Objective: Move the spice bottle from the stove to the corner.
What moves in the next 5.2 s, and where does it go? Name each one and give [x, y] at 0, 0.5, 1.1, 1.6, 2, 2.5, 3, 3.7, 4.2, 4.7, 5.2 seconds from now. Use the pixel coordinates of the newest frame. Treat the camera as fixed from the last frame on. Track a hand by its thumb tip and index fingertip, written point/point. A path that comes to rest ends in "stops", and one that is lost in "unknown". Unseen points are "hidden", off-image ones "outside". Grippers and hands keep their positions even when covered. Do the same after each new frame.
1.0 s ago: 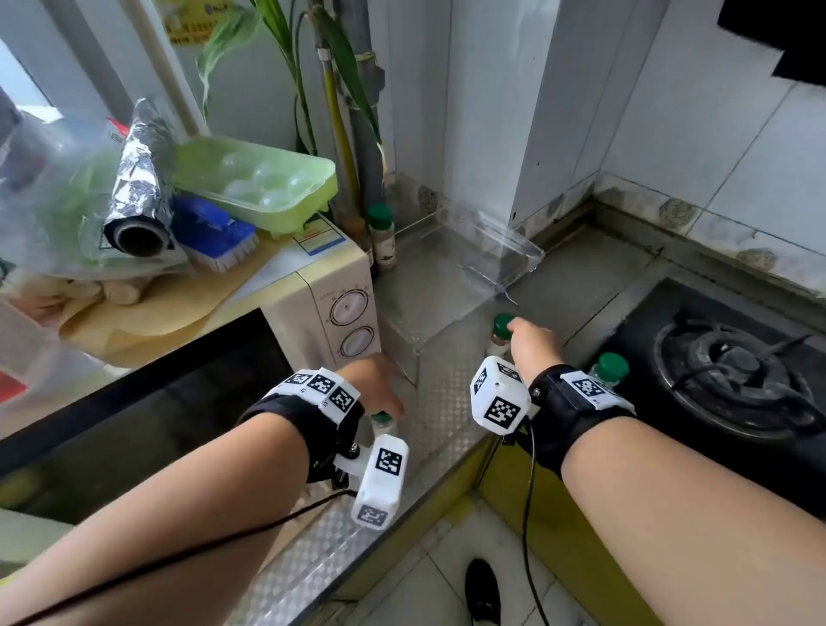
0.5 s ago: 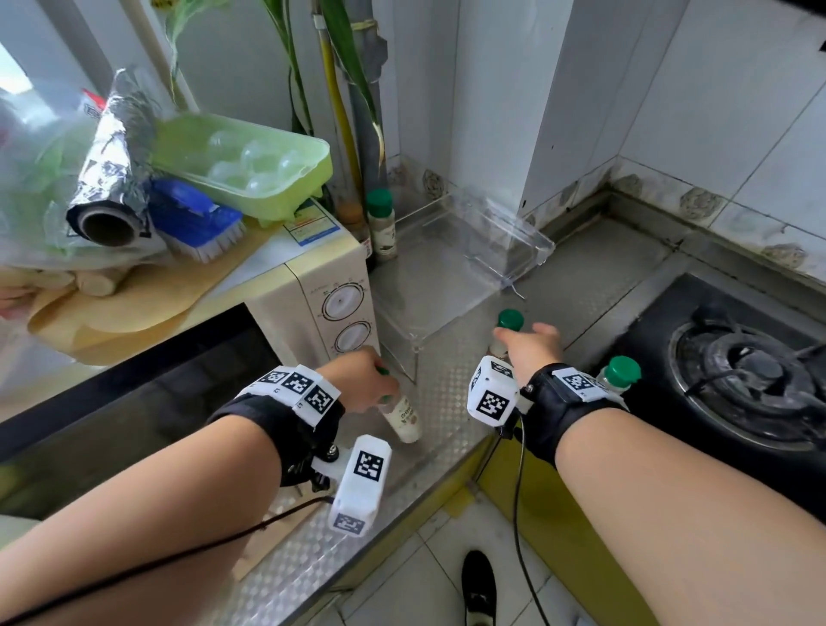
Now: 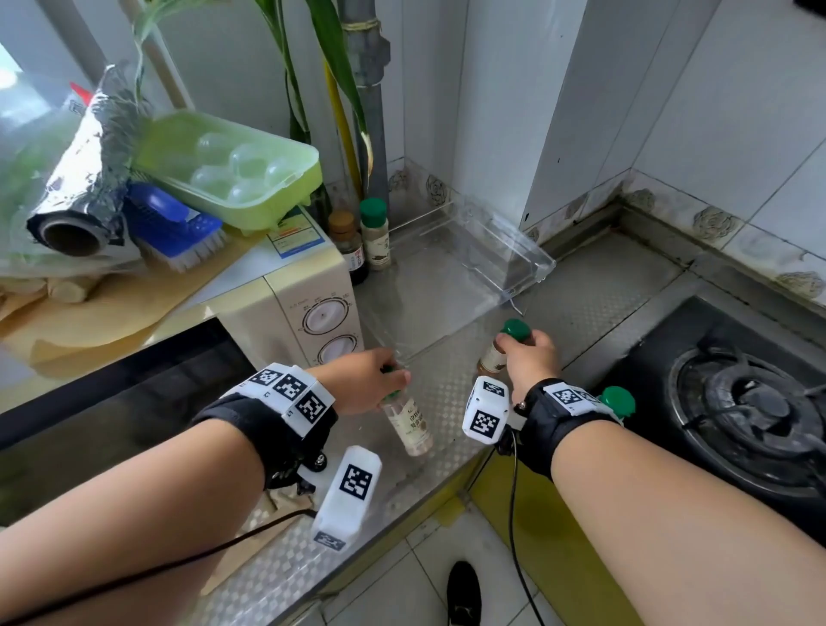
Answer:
green-capped bottle of pale spice: [407, 419] [455, 349] [434, 208] [413, 222] [411, 224] [410, 224] [422, 222] stops
green-capped bottle of orange spice: [502, 348] [528, 254] [479, 215] [444, 207] [423, 217] stops
green-capped bottle of white spice: [614, 405] [614, 405] [614, 405] [614, 405] [614, 405] [614, 405] [614, 405] [614, 405] [612, 412] [601, 395] [536, 297]
left hand: [410, 370]/[394, 384] [471, 305]/[436, 311] [441, 197]/[432, 172] [416, 212]/[406, 189] [409, 216]/[400, 190] [406, 213]/[398, 188] [451, 189]/[431, 157] [585, 367]/[587, 332] [616, 419]/[620, 381] [619, 379]/[601, 363] [560, 255]/[520, 267]
right hand: [499, 334]/[512, 330] [535, 220]/[541, 221] [479, 189]/[486, 181] [441, 189]/[444, 176] [418, 198]/[420, 189] [418, 203]/[421, 191] [456, 187]/[460, 193] [620, 301]/[613, 319] [661, 357]/[633, 384] [640, 380]/[618, 365] [537, 301]/[532, 281]

